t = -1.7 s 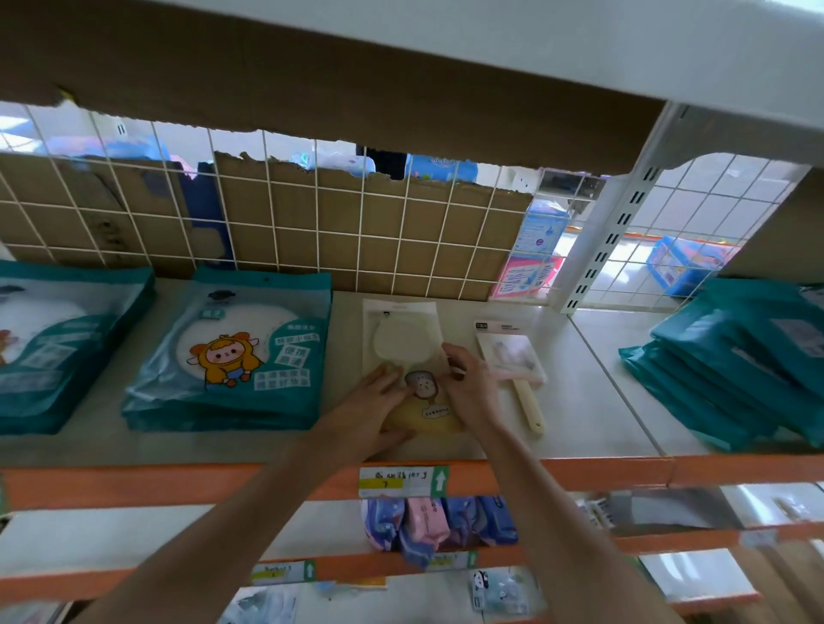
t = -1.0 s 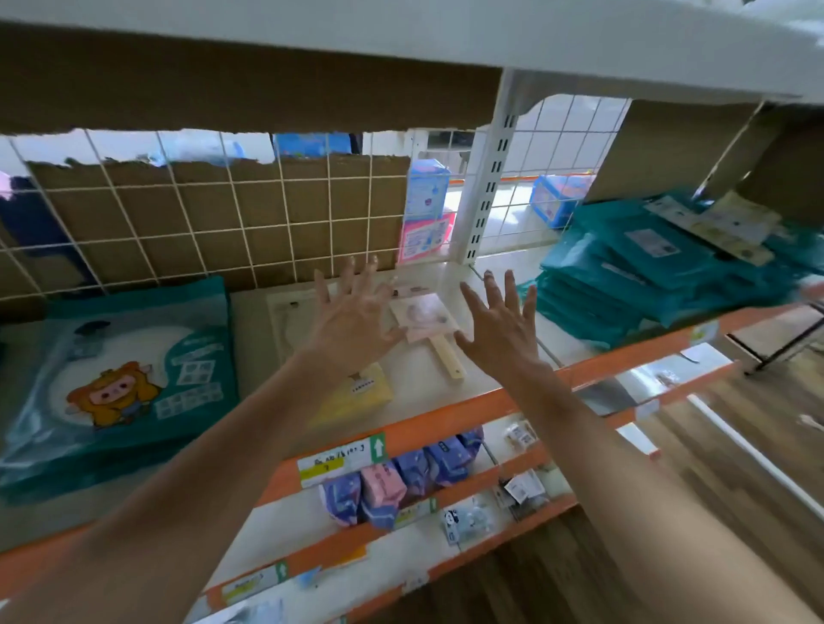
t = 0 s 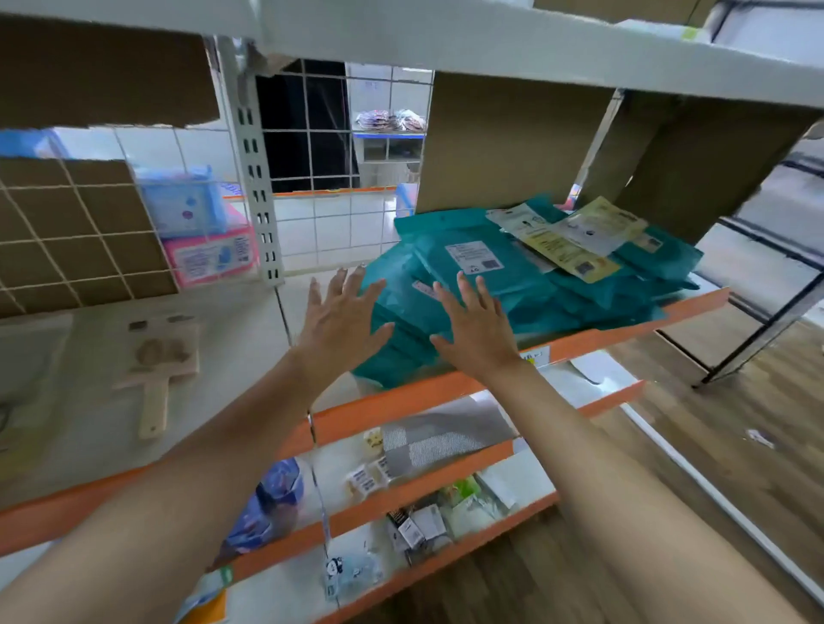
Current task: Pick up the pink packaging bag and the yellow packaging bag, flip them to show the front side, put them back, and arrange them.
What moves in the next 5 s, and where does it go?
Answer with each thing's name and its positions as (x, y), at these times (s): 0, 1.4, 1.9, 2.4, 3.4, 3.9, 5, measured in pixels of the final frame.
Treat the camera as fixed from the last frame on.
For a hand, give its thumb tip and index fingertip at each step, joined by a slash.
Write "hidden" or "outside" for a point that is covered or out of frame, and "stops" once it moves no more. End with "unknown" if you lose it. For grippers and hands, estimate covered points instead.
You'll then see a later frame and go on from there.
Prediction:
teal cartoon packaging bag: (474, 261) (458, 267) (396, 284) (443, 273) (377, 283) (221, 339) outside
yellow bag with pink mirror: (596, 228) (602, 226) (585, 234) (584, 240) (558, 214) (448, 252) (71, 338)
left hand: (392, 318)/(382, 269) (464, 249)/(436, 228) (398, 266)/(354, 276) (445, 255)/(408, 245) (346, 260)/(342, 234) (192, 274)/(193, 239) outside
right hand: (432, 330)/(438, 274) (590, 227)/(595, 212) (599, 223)/(620, 208) (602, 238)/(613, 229) (592, 189)/(583, 175) (464, 194)/(454, 180) (128, 250)/(116, 231)

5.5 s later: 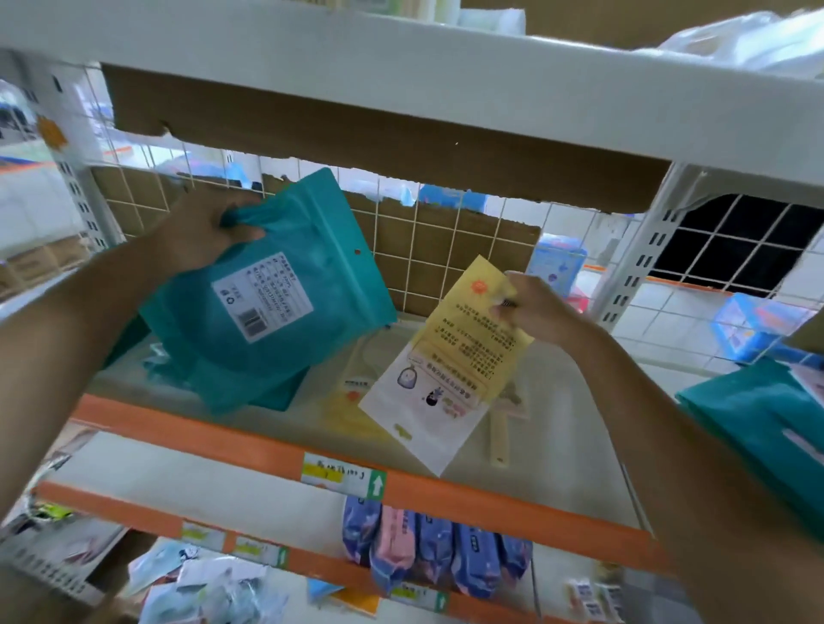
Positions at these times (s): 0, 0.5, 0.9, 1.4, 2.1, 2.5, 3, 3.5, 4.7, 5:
teal cartoon packaging bag: (268, 293) (219, 270) (167, 245) (109, 246) (97, 239) (96, 202) (88, 212) (90, 222) (113, 304) (116, 304)
yellow bag with pink mirror: (449, 365) (379, 375) (367, 383) (358, 378) stops
left hand: (263, 240)/(268, 221) (207, 208)/(217, 188) (150, 183)/(163, 171) (79, 181)/(98, 173) (57, 177)/(72, 150) (46, 280)/(98, 209) (40, 200)/(58, 187) (17, 195)/(26, 187) (40, 284)/(57, 271) (43, 288)/(57, 279)
right hand: (494, 308)/(494, 302) (414, 334)/(412, 323) (391, 328)/(411, 305) (207, 292)/(231, 238) (143, 252)/(162, 237) (144, 238)/(153, 230) (54, 182)/(137, 211) (143, 248)/(177, 222) (164, 281)/(191, 268) (163, 286)/(186, 275)

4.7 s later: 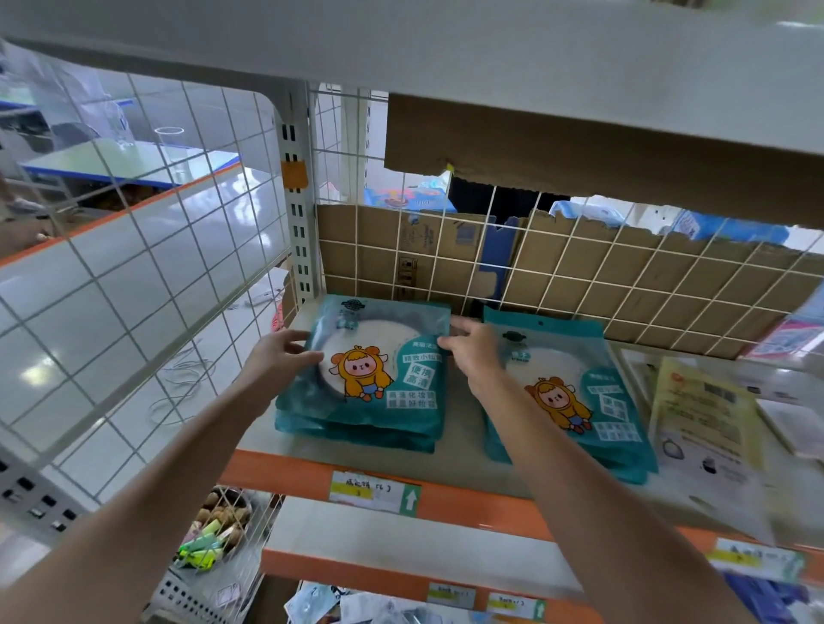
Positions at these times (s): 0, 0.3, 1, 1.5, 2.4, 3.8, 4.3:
yellow bag with pink mirror: (708, 444) (708, 444) (708, 444) (708, 444) (708, 444) (764, 383) (768, 361)
left hand: (323, 354)/(317, 334) (322, 357)/(314, 341) (324, 343)/(307, 316) (476, 341)/(477, 292) (673, 406)/(655, 359) (744, 361)/(678, 283) (731, 344)/(726, 314)
right hand: (438, 338)/(448, 317) (436, 343)/(441, 326) (441, 332)/(454, 320) (556, 363)/(572, 320) (735, 427)/(735, 385) (780, 354)/(789, 356) (806, 346)/(802, 316)

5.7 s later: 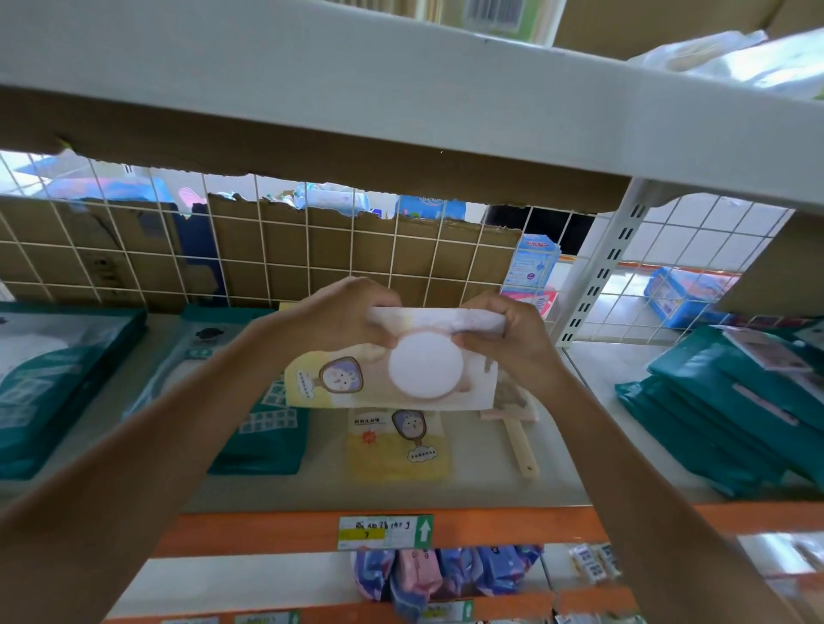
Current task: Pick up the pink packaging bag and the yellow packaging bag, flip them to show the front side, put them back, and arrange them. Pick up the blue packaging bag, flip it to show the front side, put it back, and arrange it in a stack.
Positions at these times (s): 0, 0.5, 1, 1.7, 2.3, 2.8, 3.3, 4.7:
yellow bag with pink mirror: (393, 360) (386, 363) (396, 402) (400, 405) stops
left hand: (396, 342)/(393, 336) (374, 339)/(375, 331) (369, 390)/(365, 358) (389, 397)/(378, 376) (381, 403)/(371, 361) (394, 384)/(383, 339) (417, 465)/(423, 393) (690, 446)/(688, 383)
right hand: (452, 339)/(457, 317) (445, 352)/(446, 335) (434, 362)/(433, 356) (428, 369)/(428, 359) (431, 367)/(433, 356) (437, 349)/(446, 334) (443, 399)/(455, 362) (727, 446)/(735, 400)

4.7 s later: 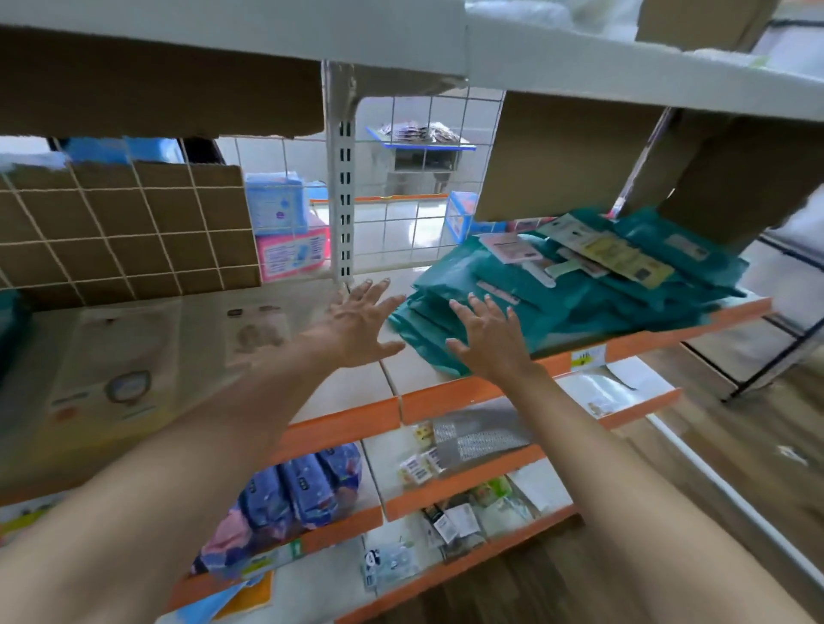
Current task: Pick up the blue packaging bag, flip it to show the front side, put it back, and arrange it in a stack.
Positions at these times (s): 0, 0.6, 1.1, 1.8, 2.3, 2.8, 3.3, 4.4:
yellow bag with green mirror: (608, 251) (608, 251) (608, 251) (591, 255) (603, 255) (585, 239) (504, 238) (382, 259)
pink packaged brush with handle: (515, 251) (515, 251) (515, 251) (514, 254) (512, 248) (499, 244) (377, 258) (254, 344)
left hand: (405, 342)/(405, 287) (505, 305)/(501, 262) (554, 272)/(539, 245) (521, 251)/(485, 248) (510, 250)/(478, 232) (474, 248)/(470, 230) (346, 254)/(350, 233) (245, 339)/(234, 342)
right hand: (445, 334)/(453, 293) (538, 301)/(545, 269) (606, 256)/(610, 243) (589, 254)/(606, 240) (607, 246)/(607, 243) (594, 227)/(592, 219) (504, 219)/(503, 205) (382, 235)/(385, 227)

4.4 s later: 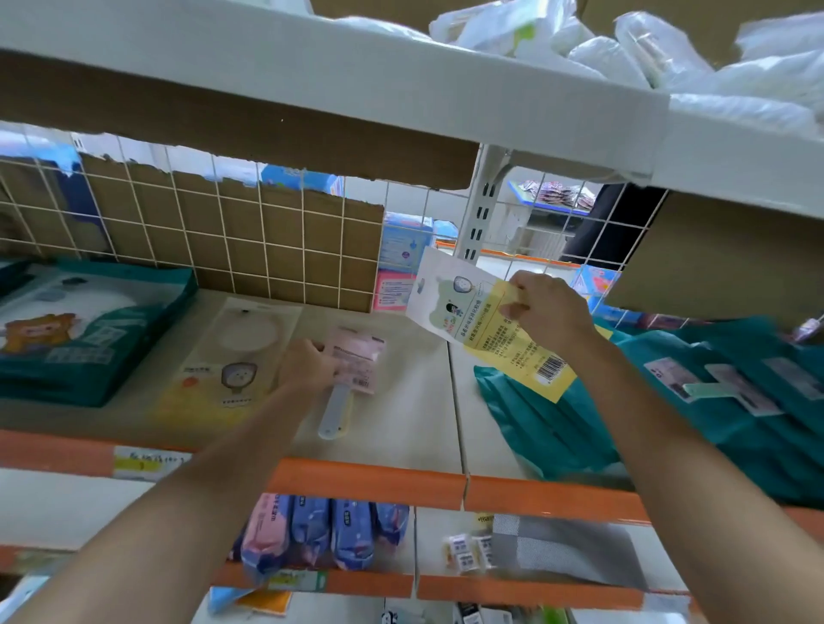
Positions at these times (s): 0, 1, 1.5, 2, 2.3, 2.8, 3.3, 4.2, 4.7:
yellow bag with green mirror: (494, 324) (387, 333) (279, 312) (212, 323) (227, 308) (214, 314) (258, 301) (241, 362) (237, 360)
pink packaged brush with handle: (350, 369) (330, 386) stops
left hand: (344, 361)/(334, 360) (235, 339)/(227, 300) (164, 335)/(187, 278) (159, 317)/(173, 291) (151, 264)/(171, 266) (205, 261)/(224, 247) (198, 277)/(202, 287) (215, 325)/(218, 317) (215, 333)/(218, 310)
right hand: (502, 301)/(507, 293) (400, 315)/(409, 309) (289, 292)/(289, 288) (231, 303)/(233, 307) (239, 278)/(252, 281) (239, 315)/(233, 304) (269, 323)/(262, 306) (245, 363)/(291, 339) (257, 359)/(289, 343)

